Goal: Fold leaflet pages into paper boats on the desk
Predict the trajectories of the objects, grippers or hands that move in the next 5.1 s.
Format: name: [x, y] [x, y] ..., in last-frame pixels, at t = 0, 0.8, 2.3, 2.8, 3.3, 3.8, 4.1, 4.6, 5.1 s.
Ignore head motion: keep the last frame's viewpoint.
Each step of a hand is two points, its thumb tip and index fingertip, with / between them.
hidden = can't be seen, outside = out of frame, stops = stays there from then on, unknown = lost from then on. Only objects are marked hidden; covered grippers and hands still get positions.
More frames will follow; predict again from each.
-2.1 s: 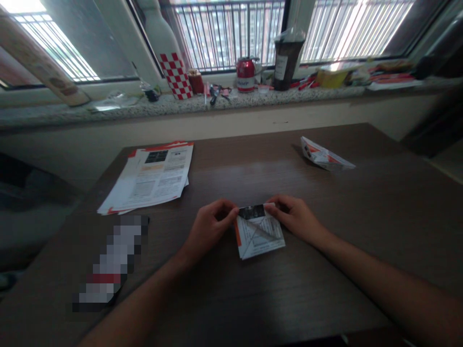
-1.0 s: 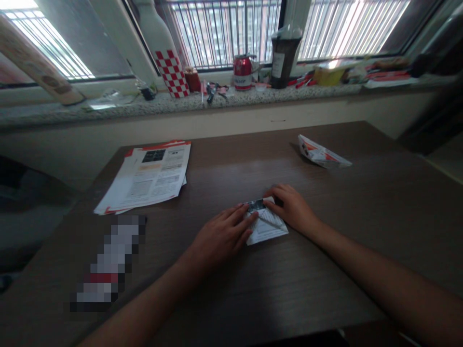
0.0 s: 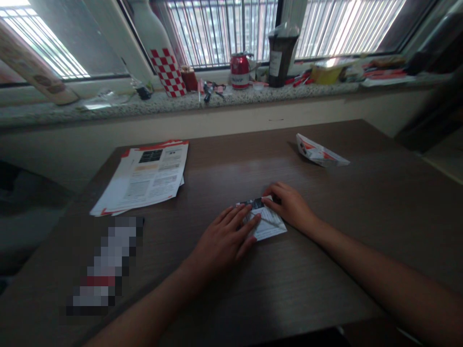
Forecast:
folded leaflet page: [260, 219] [260, 218] [252, 210] [251, 208] [242, 206] [242, 206] [242, 207] [242, 208] [247, 216]
left hand: [254, 239]/[262, 218] [262, 243]/[268, 221] [257, 233]/[263, 214] [255, 231]/[262, 214] [249, 234]/[258, 218] [250, 242]/[261, 223] [251, 248]/[263, 226] [252, 246]/[263, 226] [242, 223]/[242, 202]
right hand: [264, 200]/[265, 200] [264, 199]/[264, 199] [282, 236]/[268, 212] [285, 239]/[270, 213] [283, 238]/[267, 217] [264, 214]/[251, 193] [263, 214]/[250, 194] [261, 216]/[249, 194] [263, 220]/[250, 200]

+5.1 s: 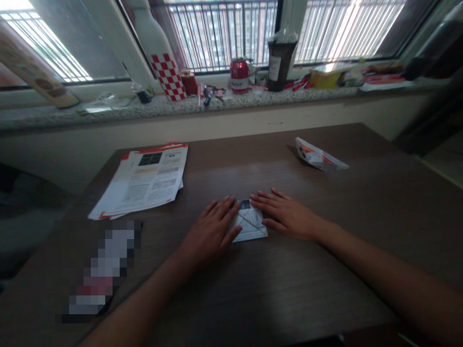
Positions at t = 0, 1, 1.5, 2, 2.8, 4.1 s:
folded leaflet page: [247, 220] [247, 220] [248, 222] [249, 213] [248, 207] [249, 209]
left hand: [241, 227]/[241, 205] [235, 223]/[240, 206] [233, 218]/[238, 208] [232, 221]/[236, 206] [231, 219]/[236, 208] [229, 212]/[229, 211]
right hand: [262, 224]/[249, 204] [263, 226]/[250, 203] [265, 221]/[252, 209] [267, 224]/[257, 214] [269, 221]/[259, 213] [266, 206]/[262, 202]

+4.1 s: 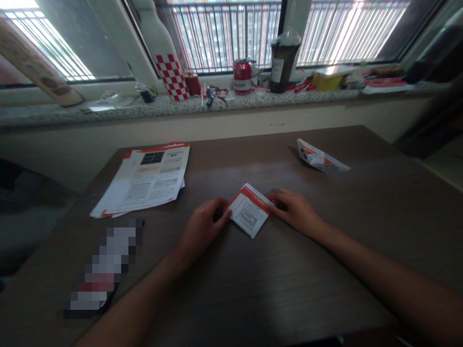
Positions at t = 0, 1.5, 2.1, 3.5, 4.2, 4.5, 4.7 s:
folded leaflet page: [250, 209] [247, 213] [239, 202] [247, 213] stops
left hand: [230, 212]/[230, 211] [251, 243]/[262, 233] [237, 224]/[242, 210] [239, 230]/[244, 221] stops
right hand: [267, 207]/[263, 203] [266, 215]/[256, 207] [267, 223]/[254, 212] [262, 227]/[256, 216] stops

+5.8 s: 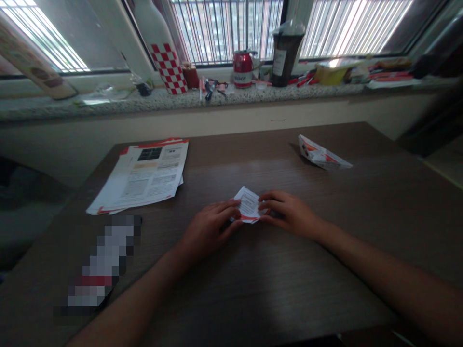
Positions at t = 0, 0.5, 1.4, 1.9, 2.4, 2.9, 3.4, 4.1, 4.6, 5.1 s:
folded leaflet page: [247, 206] [247, 204] [247, 203] [248, 204] [248, 203] [247, 209] [251, 214] stops
left hand: [239, 223]/[242, 219] [240, 220]/[242, 218] [232, 217]/[232, 217] [233, 213]/[231, 216] [234, 210]/[238, 205] [236, 214]/[239, 210] [237, 214]/[242, 207] [239, 213]/[242, 207] [233, 212]/[236, 211] [229, 211]/[232, 211]
right hand: [262, 220]/[259, 213] [264, 218]/[260, 215] [265, 210]/[264, 211] [263, 207]/[264, 207] [261, 203]/[257, 201] [260, 211]/[255, 210] [263, 204]/[264, 208] [256, 208]/[257, 201] stops

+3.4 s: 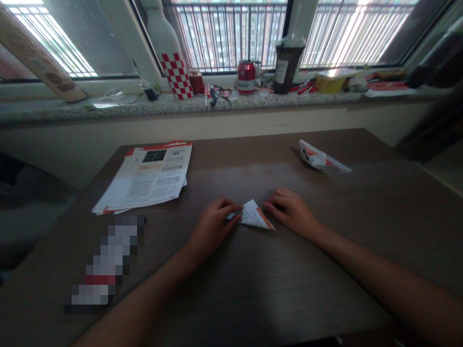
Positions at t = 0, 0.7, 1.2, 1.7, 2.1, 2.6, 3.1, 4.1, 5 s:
left hand: [239, 216]/[244, 209] [241, 215]/[244, 209] [235, 213]/[239, 212] [231, 213]/[234, 213] [231, 214]/[239, 209] [249, 240]/[258, 219] [255, 250]/[258, 222] [250, 242]/[252, 220] [242, 238]/[249, 219]
right hand: [265, 206]/[266, 211] [257, 210]/[258, 203] [258, 210]/[259, 204] [258, 209]/[259, 204] [258, 209]/[259, 204] stops

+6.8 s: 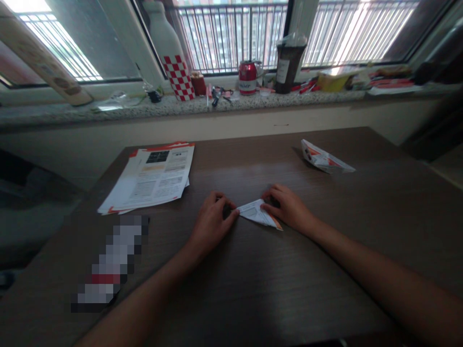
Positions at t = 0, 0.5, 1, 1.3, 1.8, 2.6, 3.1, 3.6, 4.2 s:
folded leaflet page: [259, 213] [260, 213] [260, 213] [259, 213] [260, 213] [248, 206] [246, 208] stops
left hand: [237, 210]/[235, 209] [239, 214]/[240, 212] [242, 236]/[249, 222] [243, 239]/[250, 220] [244, 239]/[254, 220] [249, 239]/[254, 218] [243, 227]/[253, 214] [246, 227]/[251, 211] [242, 221]/[248, 209]
right hand: [263, 206]/[263, 202] [263, 206]/[264, 201] [263, 205]/[264, 201] [264, 205]/[264, 202] [263, 205]/[264, 201] [261, 216]/[251, 202] [260, 222]/[247, 210] [262, 215]/[250, 208] [264, 212]/[253, 207]

